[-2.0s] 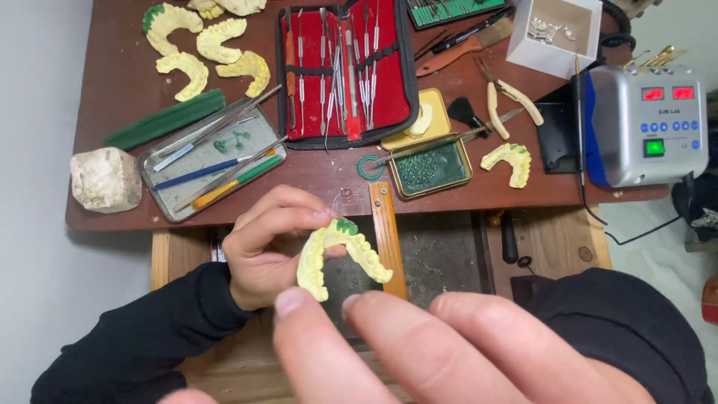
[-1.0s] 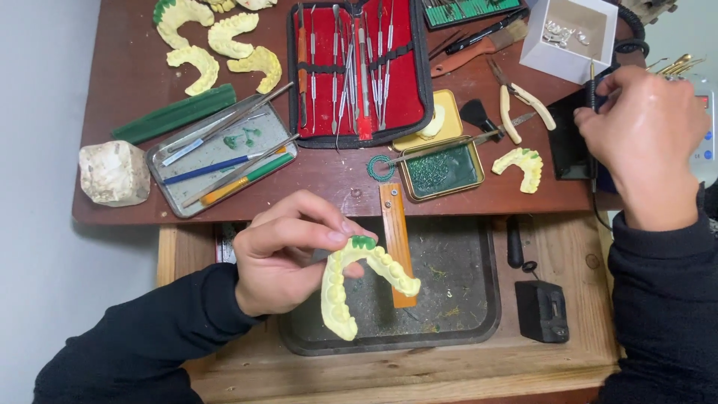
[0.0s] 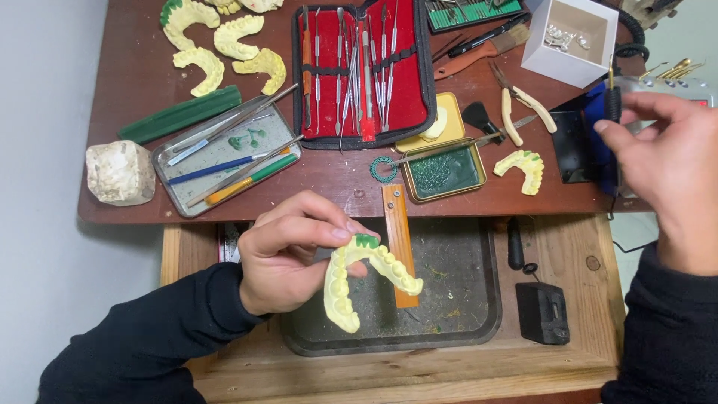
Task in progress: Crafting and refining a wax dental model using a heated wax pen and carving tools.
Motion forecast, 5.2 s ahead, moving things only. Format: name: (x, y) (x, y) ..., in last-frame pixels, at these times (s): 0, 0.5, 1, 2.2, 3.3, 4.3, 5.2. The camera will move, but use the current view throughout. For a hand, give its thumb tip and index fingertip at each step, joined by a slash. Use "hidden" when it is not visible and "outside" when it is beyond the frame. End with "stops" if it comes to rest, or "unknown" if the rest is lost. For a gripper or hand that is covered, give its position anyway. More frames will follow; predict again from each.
yellow dental arch model with green wax: (361, 249) (361, 257) (359, 262) (377, 230) (373, 217) (380, 227) (382, 226)
black electric wax pen: (614, 123) (595, 183) (589, 214) (579, 187) (534, 170) (523, 172) (522, 174)
left hand: (367, 276)/(345, 241) (368, 282)/(345, 247) (365, 287)/(344, 254) (373, 245)/(375, 211) (375, 220)/(385, 189) (370, 235)/(377, 194) (374, 239)/(377, 205)
right hand: (604, 122)/(620, 97) (617, 195)/(591, 169) (577, 217)/(624, 228) (538, 189)/(545, 171) (486, 178)/(495, 170) (475, 173)/(490, 168) (475, 173)/(490, 167)

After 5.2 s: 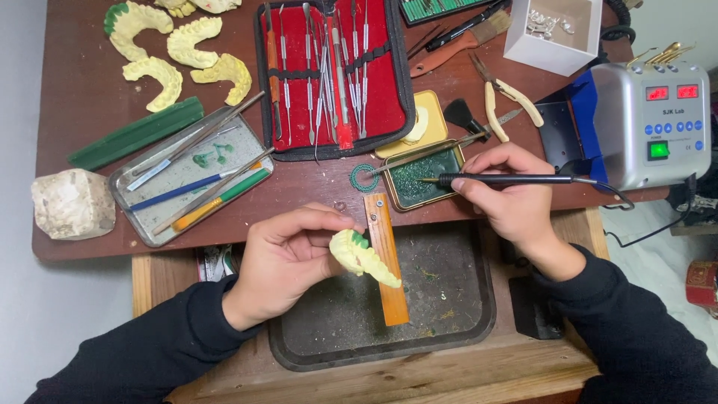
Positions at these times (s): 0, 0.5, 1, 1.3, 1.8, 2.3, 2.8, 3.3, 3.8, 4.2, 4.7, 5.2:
yellow dental arch model with green wax: (357, 249) (354, 247) (354, 246) (354, 245) (351, 248) (343, 274) (339, 290) stops
black electric wax pen: (505, 180) (504, 179) (503, 181) (505, 181) (532, 186) (484, 279) (479, 289) (475, 289) stops
left hand: (349, 265)/(349, 226) (354, 268)/(350, 230) (354, 267)/(350, 228) (355, 266)/(350, 227) (355, 270)/(344, 230) (354, 295)/(332, 264) (351, 311)/(326, 280) stops
right hand: (456, 178)/(471, 172) (456, 178)/(470, 173) (456, 177)/(469, 172) (457, 179)/(471, 173) (481, 177)/(496, 160) (434, 290)/(451, 264) (424, 297)/(445, 271) (422, 301)/(442, 275) stops

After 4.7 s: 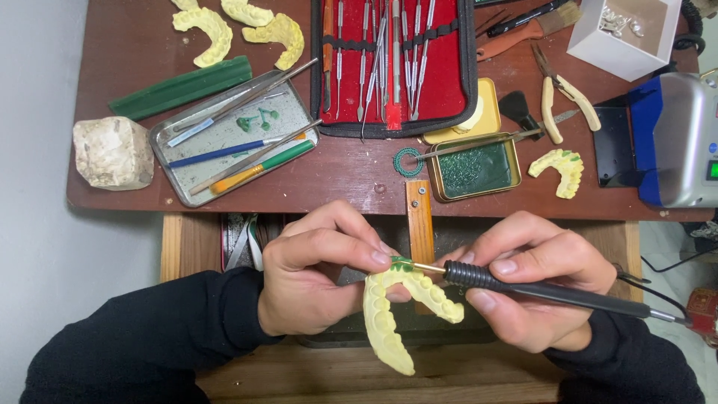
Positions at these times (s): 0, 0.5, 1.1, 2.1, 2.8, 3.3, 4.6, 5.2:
yellow dental arch model with green wax: (395, 275) (395, 275) (394, 275) (393, 276) (394, 277) (394, 278) (387, 283) (385, 290)
black electric wax pen: (541, 288) (542, 289) (541, 288) (540, 289) (540, 291) (542, 292) (545, 299) (566, 282)
left hand: (406, 299)/(383, 265) (406, 299)/(383, 265) (406, 299)/(383, 265) (405, 298)/(381, 267) (405, 301)/(382, 267) (404, 302)/(383, 269) (402, 302)/(379, 280) (399, 313)/(379, 274)
right hand: (475, 294)/(506, 272) (478, 295)/(504, 271) (477, 292)/(504, 271) (477, 289)/(503, 269) (478, 294)/(505, 273) (480, 294)/(507, 270) (494, 304)/(521, 279) (515, 289)/(541, 265)

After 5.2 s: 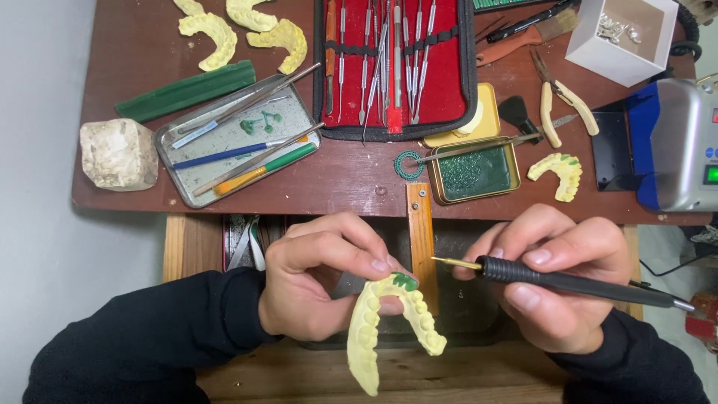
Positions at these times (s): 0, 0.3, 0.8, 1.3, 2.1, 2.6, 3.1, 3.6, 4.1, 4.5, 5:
yellow dental arch model with green wax: (389, 288) (392, 288) (397, 287) (399, 289) (397, 271) (400, 269) (400, 269) (399, 272) (401, 268) (394, 253) (401, 249)
black electric wax pen: hidden hidden hidden outside outside outside outside (715, 141) (701, 131) stops
left hand: (402, 311)/(383, 273) (403, 311)/(384, 273) (408, 312)/(384, 278) (405, 309)/(386, 279) (402, 292)/(390, 259) (404, 288)/(392, 258) (405, 289)/(393, 258) (402, 292)/(390, 262) (405, 289)/(391, 258) (399, 277)/(388, 241) (399, 266)/(401, 225)
right hand: (516, 288)/(542, 264) (518, 279)/(543, 258) (532, 265)/(551, 245) (627, 252)/(616, 238) outside outside (684, 179)/(691, 178) (660, 184)/(671, 209) (671, 195)/(627, 226) (658, 205)/(591, 272) (536, 158)/(541, 145)

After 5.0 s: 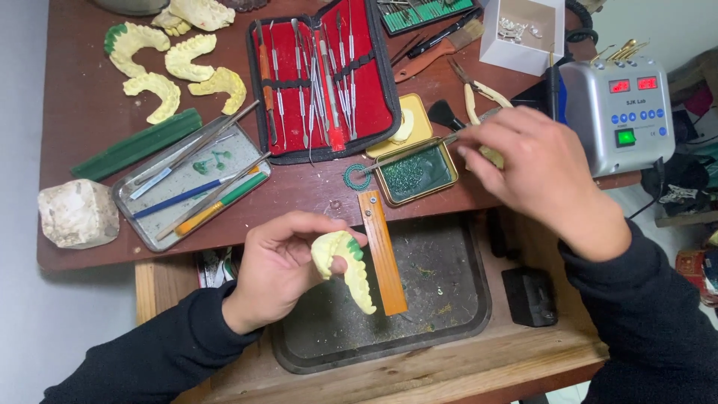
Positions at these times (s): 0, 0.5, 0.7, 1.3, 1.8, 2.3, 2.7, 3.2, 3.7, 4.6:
yellow dental arch model with green wax: (346, 252) (344, 260) (345, 262) (349, 270) (349, 269) (349, 271) (349, 268) (343, 269) (342, 264) (343, 281)
cream-handled pliers: (477, 91) (477, 91) (477, 91) (469, 96) (475, 92) (472, 91) (450, 55) stops
flat steel carving tool: (478, 120) (478, 120) (478, 120) (478, 120) (478, 120) (478, 120) (478, 120) (466, 133) (457, 120) (451, 268)
small black dusting brush: (447, 116) (447, 116) (447, 116) (441, 102) (421, 83) stops
wooden-handled flat paintbrush: (439, 50) (439, 50) (439, 50) (439, 50) (439, 50) (439, 50) (435, 33) stops
black marker pen: (444, 33) (444, 33) (444, 33) (444, 33) (444, 33) (444, 33) (436, 18) stops
left hand: (345, 268)/(343, 231) (336, 266)/(341, 225) (335, 267)/(342, 228) (338, 274)/(349, 235) (337, 273)/(348, 234) (336, 275)/(348, 236) (340, 270)/(350, 234) (332, 271)/(346, 236) (339, 273)/(346, 240) (345, 281)/(357, 252)
right hand: (460, 152)/(462, 140) (477, 136)/(464, 114) (477, 126)/(463, 110) (458, 116)/(462, 115) (498, 117)/(482, 119) (480, 110)/(476, 102) (454, 88)/(458, 79) (479, 131)/(470, 131) (471, 119)/(465, 107) (431, 288)/(440, 264)

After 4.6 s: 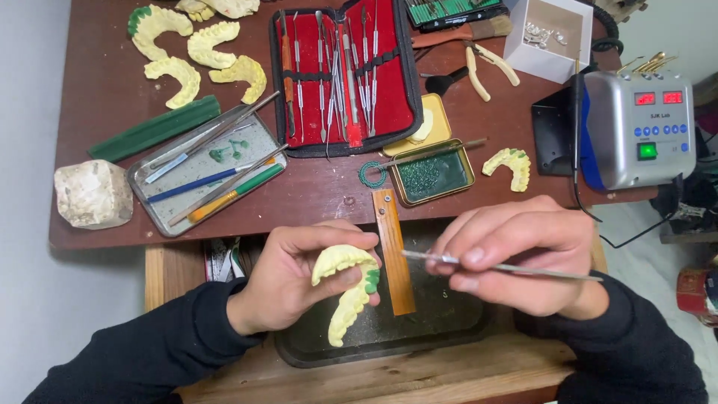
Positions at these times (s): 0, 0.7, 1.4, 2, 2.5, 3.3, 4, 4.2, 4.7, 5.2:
yellow dental arch model with green wax: (361, 276) (358, 288) stops
flat steel carving tool: (499, 267) (473, 286) (454, 298) (453, 299) (454, 301) (461, 306) (458, 302) stops
left hand: (363, 276)/(377, 247) (354, 295)/(375, 260) (360, 289)/(375, 264) (364, 292)/(375, 264) (364, 293)/(377, 265) (364, 296)/(382, 267) (365, 302)/(378, 271) (363, 302)/(379, 268) (363, 296)/(378, 268) (359, 293)/(378, 268)
right hand: (452, 288)/(466, 265) (409, 304)/(430, 294) (411, 310)/(420, 306) (413, 312)/(418, 308) (411, 307)/(420, 308) (416, 307)/(427, 311) (416, 312)/(426, 312) (415, 309)/(424, 310) (411, 306)/(422, 308) (412, 304)/(422, 309)

